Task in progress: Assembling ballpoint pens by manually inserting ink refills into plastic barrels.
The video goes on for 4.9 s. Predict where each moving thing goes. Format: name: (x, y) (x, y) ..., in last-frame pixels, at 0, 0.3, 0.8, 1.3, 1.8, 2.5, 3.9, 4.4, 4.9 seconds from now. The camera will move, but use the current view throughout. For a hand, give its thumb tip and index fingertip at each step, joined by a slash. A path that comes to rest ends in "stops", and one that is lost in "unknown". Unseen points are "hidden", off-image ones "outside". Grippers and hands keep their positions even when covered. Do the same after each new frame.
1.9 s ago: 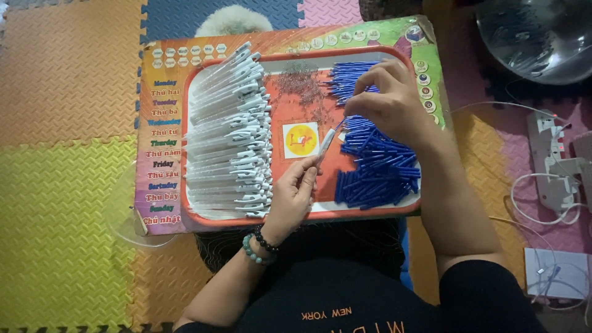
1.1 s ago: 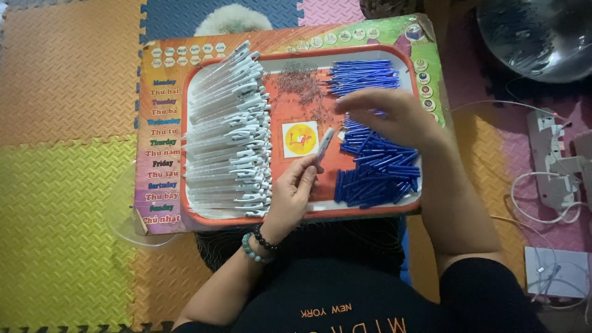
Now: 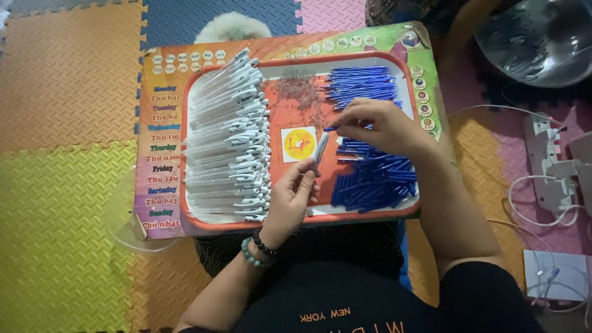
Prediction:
clear pen barrel with white clip: (317, 155) (319, 156) (324, 158) (323, 158) (324, 158) (323, 159) (323, 159) (319, 158) (65, 183)
blue plastic pen plunger: (337, 128) (338, 129) (341, 127) (340, 129) (341, 130) (338, 128) (336, 138) (329, 136) (56, 157)
left hand: (310, 173)/(315, 159) (311, 173)/(316, 160) (315, 173)/(321, 161) (313, 174)/(319, 161) (314, 174)/(320, 159) (313, 174)/(321, 161) (313, 175)/(318, 160) (310, 178)/(316, 164) (75, 203)/(65, 190)
right hand: (340, 132)/(334, 128) (345, 127)/(338, 126) (346, 113)/(338, 115) (346, 117)/(344, 113) (344, 118)/(344, 119) (346, 115)/(337, 112) (334, 130)/(351, 142) (345, 107)/(349, 130) (355, 109)/(355, 106)

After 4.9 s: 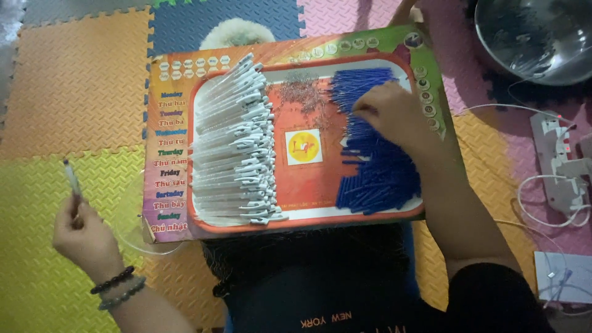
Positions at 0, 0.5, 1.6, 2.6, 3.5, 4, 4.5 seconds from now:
left hand: (84, 207)/(75, 195) (190, 183)/(193, 169) (324, 178)/(322, 150) (323, 179)/(319, 152) (325, 180)/(321, 152) (325, 179)/(323, 152) (320, 176)/(315, 151)
right hand: (358, 112)/(358, 109) (342, 126)/(341, 121) (344, 126)/(345, 119) (374, 120)/(377, 116) (348, 119)/(345, 120) (341, 133)/(328, 139) (358, 159)/(363, 155)

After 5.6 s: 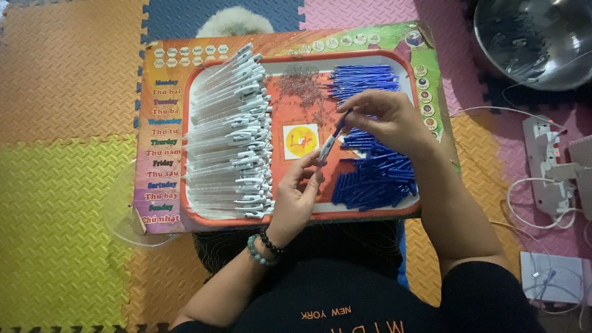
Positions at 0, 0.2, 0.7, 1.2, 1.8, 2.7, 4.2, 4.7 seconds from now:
clear pen barrel with white clip: (324, 155) (324, 155) (324, 157) (325, 158) (325, 155) (197, 146) hidden hidden
blue plastic pen plunger: (342, 121) (341, 123) (340, 127) (338, 131) (335, 136) (199, 125) hidden hidden
left hand: (319, 174)/(318, 150) (320, 174)/(319, 150) (323, 175)/(320, 151) (322, 175)/(321, 152) (322, 175)/(321, 154) (213, 173)/(197, 148) (216, 176)/(229, 161) (322, 175)/(324, 146)
right hand: (350, 119)/(343, 110) (352, 115)/(344, 106) (346, 117)/(348, 110) (344, 126)/(341, 121) (341, 135)/(340, 136) (334, 125)/(337, 122) (336, 111)/(333, 107) (344, 105)/(344, 100)

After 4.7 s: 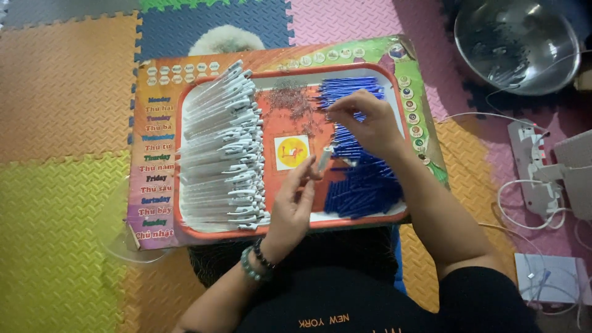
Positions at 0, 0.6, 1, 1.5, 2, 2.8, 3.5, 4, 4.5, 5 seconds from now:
clear pen barrel with white clip: (322, 163) (320, 163) (321, 165) (317, 163) (312, 161) (316, 165) (325, 168) (302, 162) (301, 165) (298, 167)
blue ink refill: hidden hidden hidden hidden hidden (330, 144) (328, 165) (316, 173) (306, 180) (306, 184)
blue plastic pen plunger: hidden hidden hidden hidden hidden hidden hidden hidden (341, 168) (334, 151)
left hand: (313, 183)/(314, 155) (313, 180)/(315, 160) (314, 181)/(318, 162) (309, 180)/(312, 159) (306, 178)/(309, 158) (308, 179)/(313, 161) (317, 183)/(324, 166) (300, 174)/(302, 154) (297, 171)/(296, 152) (296, 172)/(292, 152)
right hand: (332, 115)/(331, 110) (331, 131)/(328, 131) (328, 145)/(328, 144) (343, 116)/(346, 111) (355, 132)/(361, 126) (332, 134)/(333, 131) (332, 135)/(325, 125) (331, 115)/(330, 111) (325, 130)/(324, 124) (340, 173)/(344, 168)

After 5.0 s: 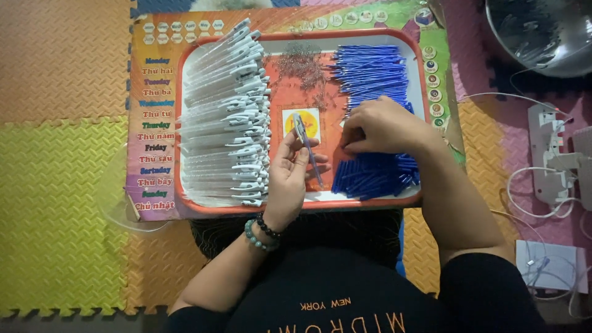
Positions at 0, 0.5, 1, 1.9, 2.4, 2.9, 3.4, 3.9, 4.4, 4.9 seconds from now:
clear pen barrel with white clip: (305, 143) (310, 140) (322, 141) stops
blue plastic pen plunger: (346, 128) (339, 107) (337, 118) (341, 106) (342, 106) (343, 104) (339, 112) (341, 109) (339, 110) (336, 116)
left hand: (303, 149)/(299, 127) (309, 150)/(304, 125) (316, 155)/(321, 131) (317, 154)/(323, 131) (316, 155)/(321, 133) stops
right hand: (349, 151)/(354, 146) (341, 105)/(337, 103) (340, 108)/(340, 108) (337, 121)/(333, 96) (340, 113)/(335, 99) (338, 117)/(333, 96) (345, 102)/(339, 100) (351, 90)/(343, 89) (348, 96)/(339, 95) (339, 109)/(336, 108)

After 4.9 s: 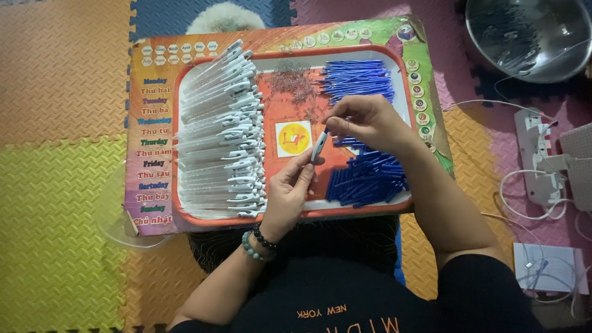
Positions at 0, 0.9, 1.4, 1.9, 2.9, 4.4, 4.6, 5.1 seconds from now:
clear pen barrel with white clip: (316, 151) (318, 154) (317, 153) (328, 174) hidden hidden hidden hidden
clear pen barrel with white clip: hidden hidden hidden hidden hidden (257, 151) (305, 143) (315, 154)
blue plastic pen plunger: (327, 129) (327, 134) (326, 132) (345, 155) hidden hidden hidden hidden
left hand: (309, 167)/(314, 148) (311, 167)/(315, 150) (310, 165)/(315, 147) (320, 188)/(324, 166) (147, 166)/(143, 160) (260, 161)/(261, 145) (305, 159)/(305, 138) (314, 169)/(315, 145)
right hand: (330, 122)/(327, 122) (329, 128)/(331, 137) (334, 111)/(331, 114) (339, 133)/(344, 125) (332, 113)/(331, 109) (333, 98)/(332, 99) (336, 105)/(339, 96) (329, 122)/(328, 117)

